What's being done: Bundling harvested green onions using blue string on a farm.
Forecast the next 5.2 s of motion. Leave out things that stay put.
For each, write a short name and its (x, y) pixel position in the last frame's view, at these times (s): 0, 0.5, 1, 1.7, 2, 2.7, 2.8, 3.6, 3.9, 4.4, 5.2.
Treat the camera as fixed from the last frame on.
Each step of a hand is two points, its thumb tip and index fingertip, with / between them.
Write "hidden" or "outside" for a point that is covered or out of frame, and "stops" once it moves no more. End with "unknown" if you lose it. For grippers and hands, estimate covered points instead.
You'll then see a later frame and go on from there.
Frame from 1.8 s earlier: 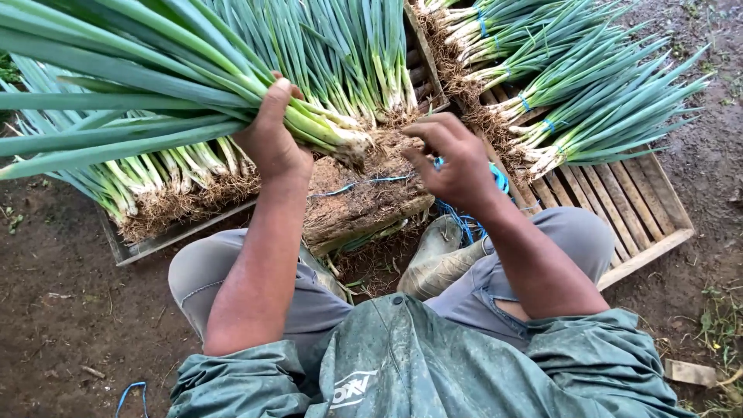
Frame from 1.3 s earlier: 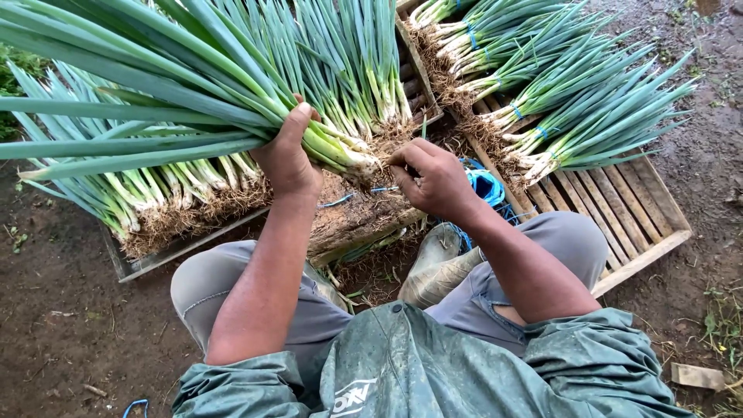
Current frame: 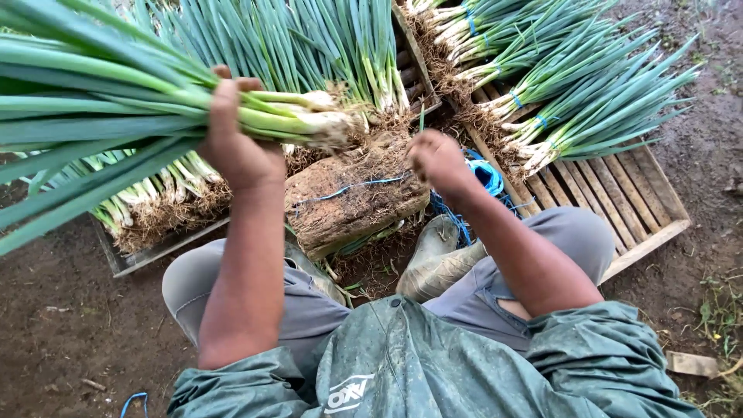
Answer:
bunch of green onions: (151, 104) (144, 109) (192, 95) (162, 103) (164, 106) (202, 105) (207, 106) (145, 108) (152, 113) (198, 109) (197, 111)
left hand: (242, 86)/(209, 69) (233, 92)/(200, 80) (286, 95)/(236, 84) (255, 93)/(210, 90) (263, 95)/(230, 86) (298, 102)/(253, 93) (307, 104)/(261, 95) (233, 89)/(201, 80) (246, 96)/(209, 84) (292, 99)/(244, 91) (293, 100)/(245, 90)
right hand: (414, 156)/(407, 155) (387, 209)/(375, 215) (393, 156)/(392, 150) (393, 197)/(385, 192) (386, 164)/(400, 158) (402, 148)/(403, 145) (408, 145)/(408, 140) (389, 195)/(388, 192) (382, 189)/(379, 189) (396, 147)/(402, 142) (399, 142)/(397, 139)

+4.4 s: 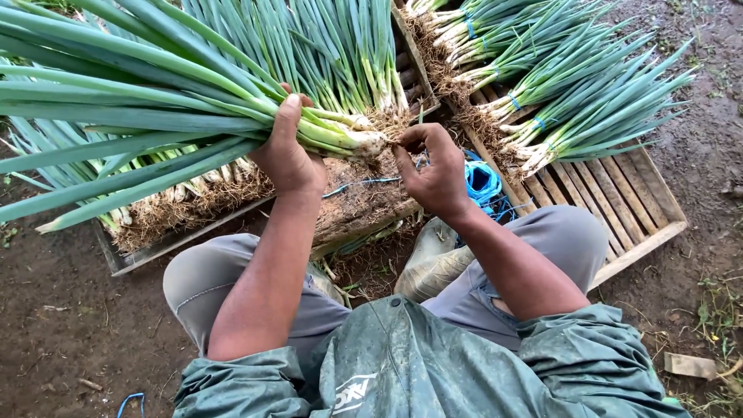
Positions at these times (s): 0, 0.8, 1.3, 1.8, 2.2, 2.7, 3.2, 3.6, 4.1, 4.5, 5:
bunch of green onions: (203, 107) (202, 109) (201, 108) (215, 106) (204, 108) (157, 109) (197, 108) (203, 109) (173, 107) (171, 106) (209, 102)
left hand: (296, 97)/(249, 90) (296, 99)/(249, 89) (297, 99)/(252, 89) (310, 96)/(253, 88) (292, 94)/(246, 91) (233, 88)/(214, 83) (285, 96)/(246, 85) (292, 100)/(253, 90) (261, 88)/(223, 76) (260, 91)/(231, 75) (299, 102)/(260, 80)
right hand: (398, 146)/(404, 141) (401, 142)/(399, 139) (406, 142)/(405, 140) (409, 143)/(405, 138) (407, 136)/(401, 135) (400, 201)/(376, 193) (384, 154)/(401, 141) (400, 145)/(401, 142) (434, 127)/(427, 124) (399, 152)/(404, 145) (405, 146)/(403, 143)

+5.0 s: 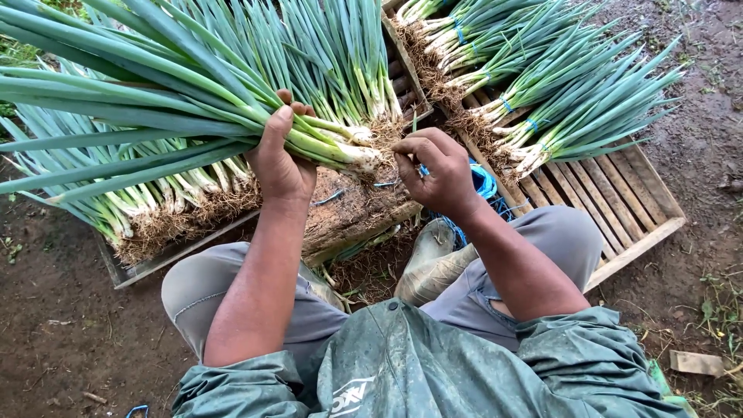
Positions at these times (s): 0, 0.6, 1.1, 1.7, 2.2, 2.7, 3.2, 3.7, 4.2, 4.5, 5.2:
bunch of green onions: (203, 114) (209, 110) (218, 109) (158, 134) (194, 123) (190, 118) (176, 133) (239, 101) (379, 121) (390, 126) (388, 130)
left hand: (290, 111)/(252, 91) (303, 111)/(267, 93) (314, 109)/(274, 96) (221, 107)/(219, 99) (257, 107)/(258, 100) (264, 108)/(261, 99) (232, 104)/(243, 116) (329, 111)/(291, 101) (399, 193)/(384, 154) (403, 202)/(393, 159) (407, 201)/(387, 145)
right hand: (395, 150)/(393, 148) (407, 144)/(400, 144) (405, 143)/(402, 141) (369, 191)/(372, 176) (369, 183)/(375, 180) (377, 200)/(370, 201) (393, 174)/(396, 169) (408, 138)/(415, 127) (389, 170)/(389, 118) (390, 185)/(386, 138) (379, 186)/(380, 147)

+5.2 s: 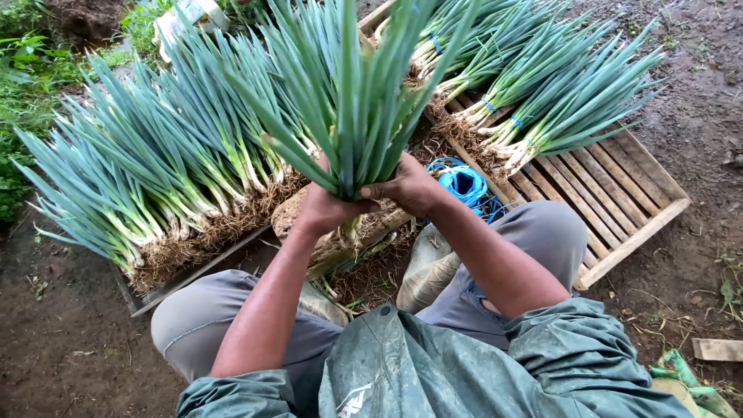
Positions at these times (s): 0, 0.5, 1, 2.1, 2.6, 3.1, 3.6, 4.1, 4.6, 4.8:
bunch of green onions: (354, 139) (307, 152) (272, 147) (143, 93) (160, 94) (283, 116) (299, 131) (271, 135) (269, 138) (279, 137)
short piece of blue string: (333, 205) (333, 205) (333, 205) (333, 205) (339, 204) (341, 197) (343, 187) (346, 174) (347, 169) (337, 182)
left hand: (382, 204)/(357, 154) (374, 204)/(355, 180) (349, 179)/(322, 157) (208, 97)/(182, 91) (228, 106)/(184, 87) (341, 144)/(317, 126) (353, 162)/(328, 150) (326, 159)/(305, 153) (323, 163)/(301, 159) (337, 163)/(310, 157)
right hand: (349, 192)/(347, 156) (330, 210)/(332, 128) (341, 165)/(326, 138) (375, 180)/(387, 185) (349, 204)/(349, 199) (354, 169)/(356, 164) (351, 172)/(350, 169) (383, 175)/(383, 179) (447, 134)/(441, 123) (378, 158)/(370, 133)

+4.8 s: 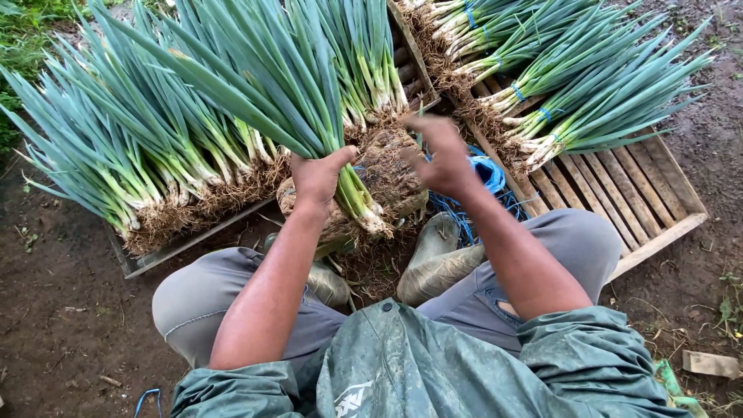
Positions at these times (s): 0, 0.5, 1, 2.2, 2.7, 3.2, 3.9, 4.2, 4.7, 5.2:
bunch of green onions: (300, 114) (329, 122) (329, 137) (366, 143) (367, 140) (364, 138) stops
short piece of blue string: (359, 170) (334, 192) (315, 211) (323, 199) hidden hidden hidden hidden hidden hidden
left hand: (361, 149)/(330, 138) (378, 162)/(346, 147) (371, 163)/(324, 166) (376, 181)/(351, 152) (373, 180)/(349, 151) (377, 180)/(358, 176) (370, 186)/(358, 168) (372, 186)/(359, 168) (377, 189)/(362, 171) (374, 193)/(370, 180)
right hand: (405, 148)/(400, 119) (375, 180)/(373, 179) (360, 197)/(360, 190) (377, 188)/(381, 174) (377, 194)/(384, 192) (368, 197)/(380, 190) (368, 202)/(383, 189) (400, 185)/(404, 183) (383, 178)/(388, 179) (376, 186)/(378, 186)

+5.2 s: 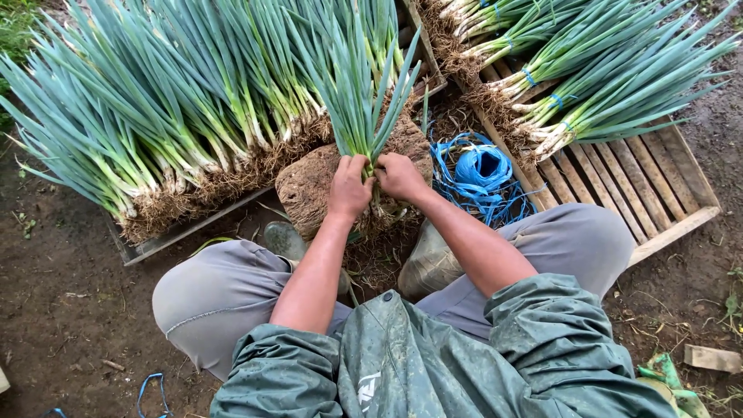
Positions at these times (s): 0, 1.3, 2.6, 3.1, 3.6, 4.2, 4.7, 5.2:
short piece of blue string: hidden (340, 158) (361, 174) (359, 170) stops
right hand: (375, 172)/(377, 172) (367, 188)/(366, 177) (366, 169)/(364, 169) (366, 165)/(365, 164) (366, 165)/(370, 157) (371, 167)/(363, 164) (370, 181)/(367, 171) (366, 182)/(369, 177)

